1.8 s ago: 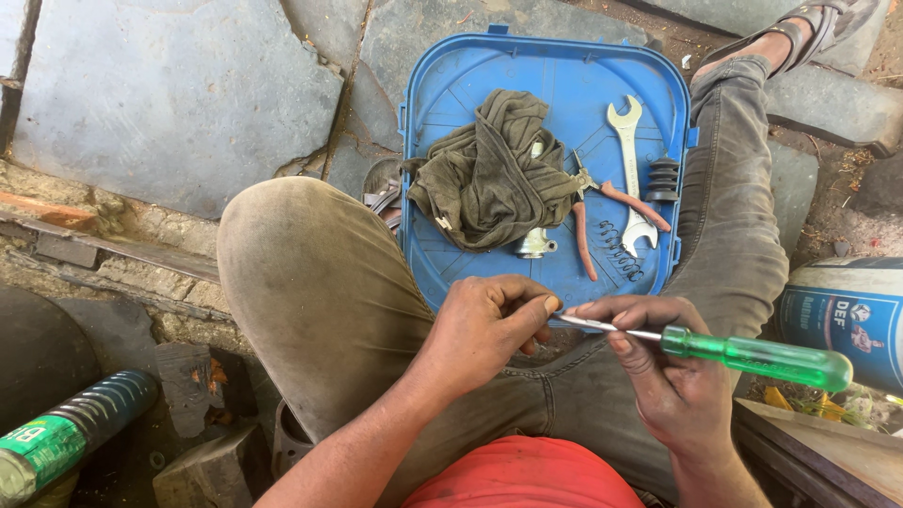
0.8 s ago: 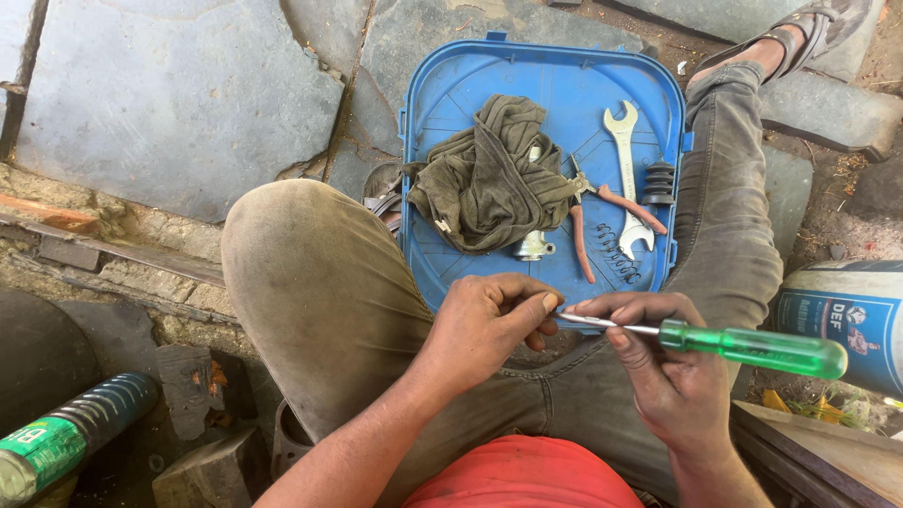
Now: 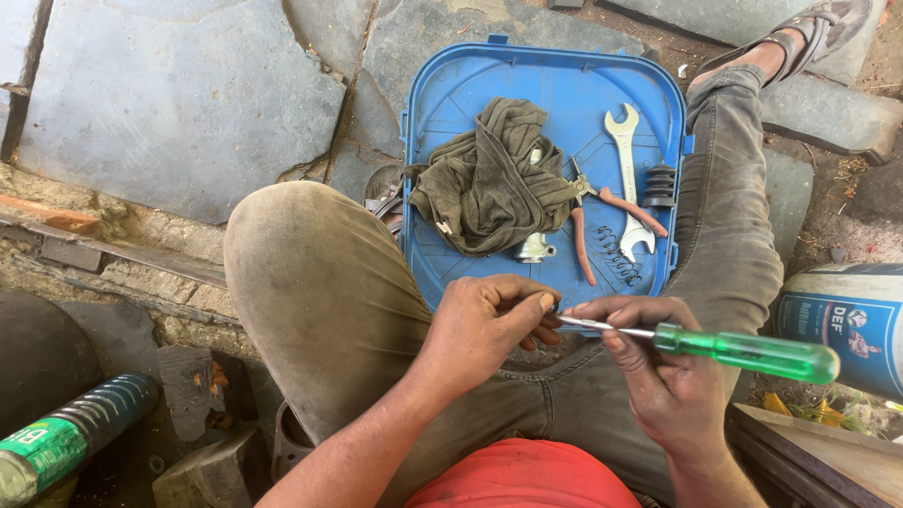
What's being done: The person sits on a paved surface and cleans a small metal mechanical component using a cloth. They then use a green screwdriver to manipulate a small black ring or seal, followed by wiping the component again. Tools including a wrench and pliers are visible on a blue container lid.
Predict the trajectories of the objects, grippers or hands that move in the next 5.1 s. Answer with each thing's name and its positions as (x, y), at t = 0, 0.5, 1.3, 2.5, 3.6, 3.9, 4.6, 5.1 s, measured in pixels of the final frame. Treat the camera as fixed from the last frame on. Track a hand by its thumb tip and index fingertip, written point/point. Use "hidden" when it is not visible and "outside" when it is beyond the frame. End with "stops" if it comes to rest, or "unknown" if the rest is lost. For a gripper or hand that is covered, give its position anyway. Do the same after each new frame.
green-handled screwdriver: (711, 346) (719, 343) (704, 348) (713, 342) (728, 340) (795, 336) (723, 388) (692, 343)
small metal ring: (555, 310) (554, 306) (552, 308) (553, 309) (553, 307) (554, 305) (521, 296) (511, 270)
left hand: (545, 299)/(557, 304) (544, 296)/(556, 303) (543, 297)/(555, 304) (546, 299)/(554, 309) (544, 300)/(552, 308) (545, 295)/(555, 306) (512, 286)/(530, 290) (496, 269)/(511, 276)
right hand: (610, 333)/(617, 317) (614, 332)/(622, 316) (607, 334)/(615, 319) (615, 326)/(626, 308) (622, 326)/(632, 313) (700, 298)/(710, 288) (649, 318)/(653, 314) (608, 303)/(617, 288)

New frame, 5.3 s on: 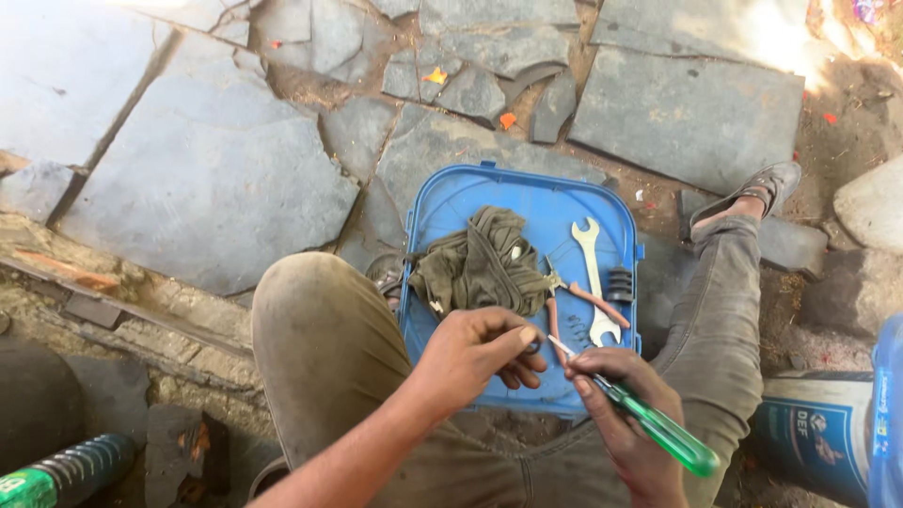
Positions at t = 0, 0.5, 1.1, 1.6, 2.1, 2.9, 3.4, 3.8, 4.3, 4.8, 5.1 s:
green-handled screwdriver: (635, 409) (642, 379) (602, 454) (649, 364) (548, 337) (554, 328) (599, 332) (582, 339) (594, 344) (545, 397) (474, 370)
olive-green cloth: (480, 268) (480, 268) (480, 268) (480, 268) (480, 268) (480, 268) (480, 268) (496, 267) (547, 304) (566, 337) (537, 339)
small metal ring: (538, 339) (574, 349) (551, 405) (517, 342) (487, 300) (476, 283) (469, 295) (498, 318) (540, 351) (460, 266) (463, 270)
left hand: (527, 331)/(539, 342) (570, 341)/(579, 341) (544, 401)/(547, 381) (518, 340)/(514, 340) (485, 300)/(485, 302) (474, 279)/(474, 280) (468, 298)/(468, 296) (471, 290)/(468, 290) (535, 349)/(540, 342) (459, 264)/(456, 265) (462, 271)/(458, 272)
right hand: (579, 378)/(583, 363) (578, 361)/(578, 351) (561, 410)/(563, 408) (613, 352)/(610, 343) (532, 350)/(534, 339) (541, 341)/(548, 325) (581, 337)/(577, 333) (561, 342)/(567, 334) (578, 347)/(580, 326) (545, 408)/(532, 375) (476, 370)/(464, 351)

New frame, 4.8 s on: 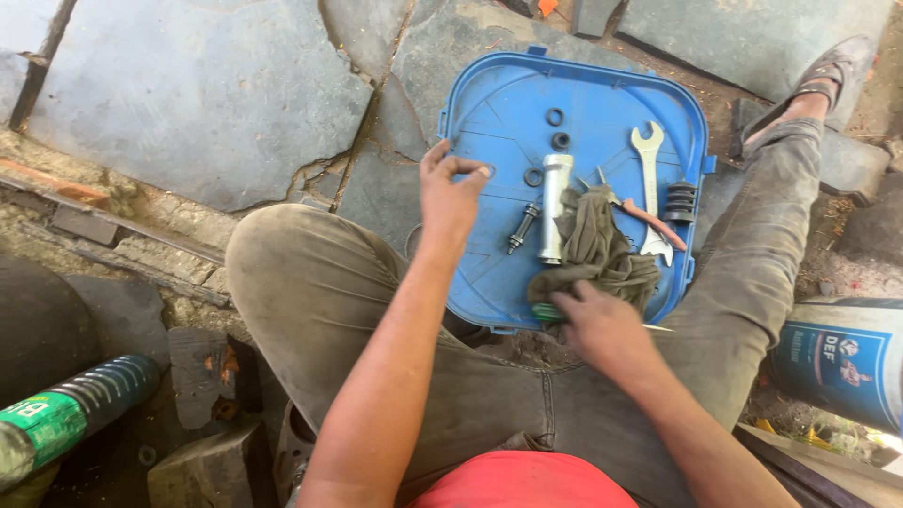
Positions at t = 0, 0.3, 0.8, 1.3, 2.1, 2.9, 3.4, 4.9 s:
green-handled screwdriver: (571, 315) (497, 285) (573, 306) (487, 276) (504, 286) (496, 290) (686, 258) (614, 297)
olive-green cloth: (598, 254) (567, 255) (588, 267) (536, 268) (548, 272) (536, 278) (620, 266) (639, 119)
small metal ring: (487, 171) (489, 174) (487, 179) (485, 185) (490, 188) (478, 192) (477, 186) (523, 275)
left hand: (486, 169)/(482, 171) (488, 178)/(483, 179) (487, 187)/(482, 187) (484, 193)/(479, 192) (488, 195)/(484, 195) (474, 195)/(466, 192) (470, 189)/(464, 188) (498, 280)/(500, 262)
right hand: (571, 325)/(559, 292) (499, 285)/(487, 265) (570, 315)/(557, 284) (475, 291)/(471, 257) (490, 299)/(493, 267) (484, 299)/(475, 271) (670, 283)/(666, 244) (590, 300)/(602, 284)

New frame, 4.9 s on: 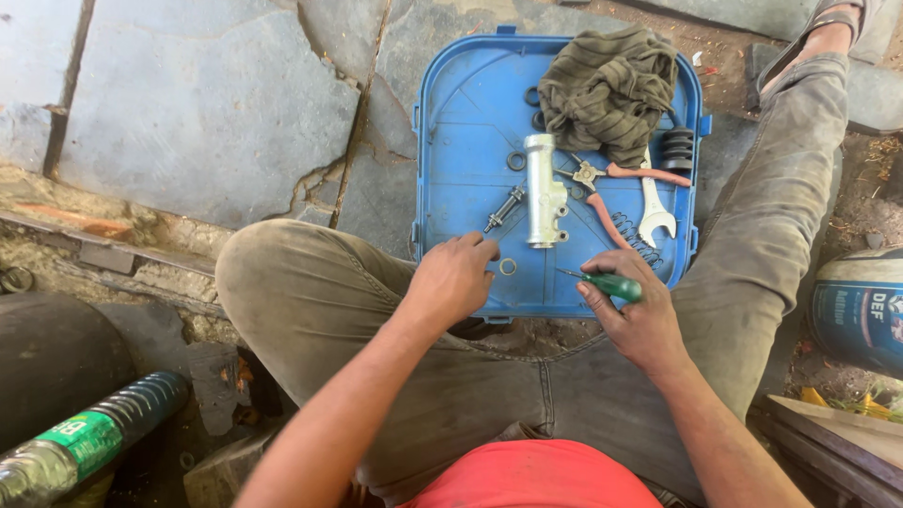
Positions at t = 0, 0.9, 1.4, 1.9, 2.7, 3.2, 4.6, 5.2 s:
green-handled screwdriver: (604, 282) (635, 255) (595, 254) (563, 221) (557, 215) stops
olive-green cloth: (607, 93) (607, 93) (607, 93) (607, 93) (569, 77) (738, 124) (616, 257) (629, 257)
small metal ring: (508, 267) (508, 267) (508, 267) (508, 267) (491, 250) hidden (537, 263) (549, 268)
left hand: (491, 275)/(491, 257) (513, 283)/(510, 261) (502, 259)/(496, 247) (502, 269)/(503, 251) (490, 266)/(487, 250) (489, 265)/(487, 249) (533, 258)/(531, 233) (539, 262)/(538, 250)
right hand: (582, 287)/(593, 270) (626, 249)/(612, 251) (572, 264)/(575, 257) (565, 246)/(575, 223) (586, 99)/(598, 81) (868, 200)/(808, 173) (579, 248)/(577, 228) (562, 266)/(567, 248)

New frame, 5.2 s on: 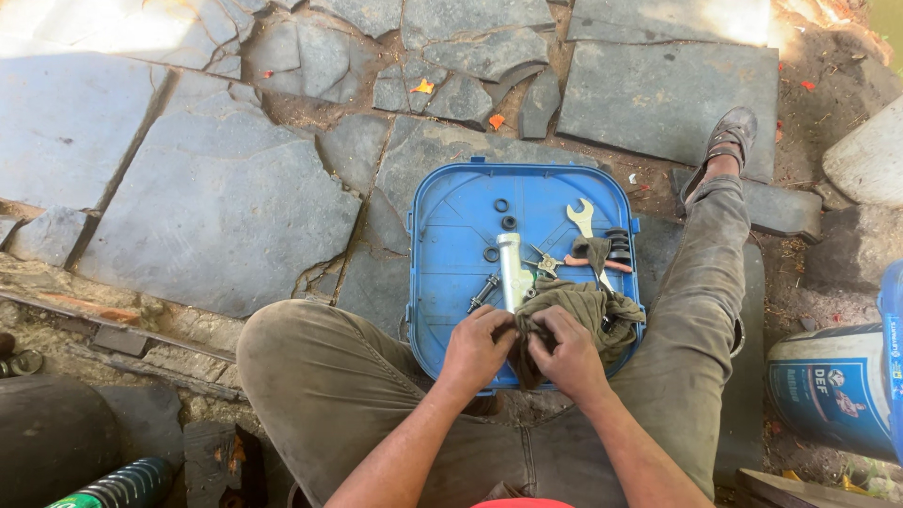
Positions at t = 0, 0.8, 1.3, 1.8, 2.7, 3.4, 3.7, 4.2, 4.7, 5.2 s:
left hand: (513, 332)/(511, 322) (513, 328)/(513, 321) (511, 326)/(509, 319) (505, 316)/(505, 316) (514, 334)/(511, 327) stops
right hand: (534, 336)/(537, 320) (532, 333)/(529, 321) (528, 331)/(530, 323) (545, 321)/(542, 306) (529, 337)/(531, 319) (530, 336)/(530, 320) (530, 338)/(531, 321) (526, 333)/(526, 323) stops

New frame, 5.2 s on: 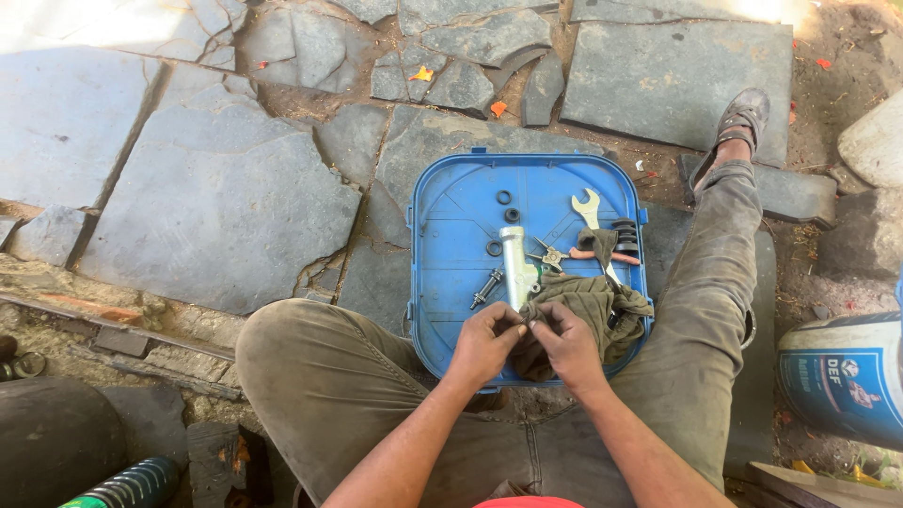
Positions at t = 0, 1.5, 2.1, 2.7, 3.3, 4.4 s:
olive-green cloth: (590, 315) (593, 308) (590, 306) (589, 299) stops
small metal ring: (528, 325) (516, 314) (518, 309) (515, 303) stops
left hand: (522, 328)/(518, 326) (509, 306)/(517, 317) (512, 309)/(518, 316) (507, 302)/(523, 313) (512, 294)/(530, 304) (515, 293)/(533, 305)
right hand: (534, 323)/(529, 314) (527, 329)/(533, 297) (530, 322)/(533, 298) (525, 322)/(528, 297) (519, 310)/(520, 289) (520, 310)/(522, 288)

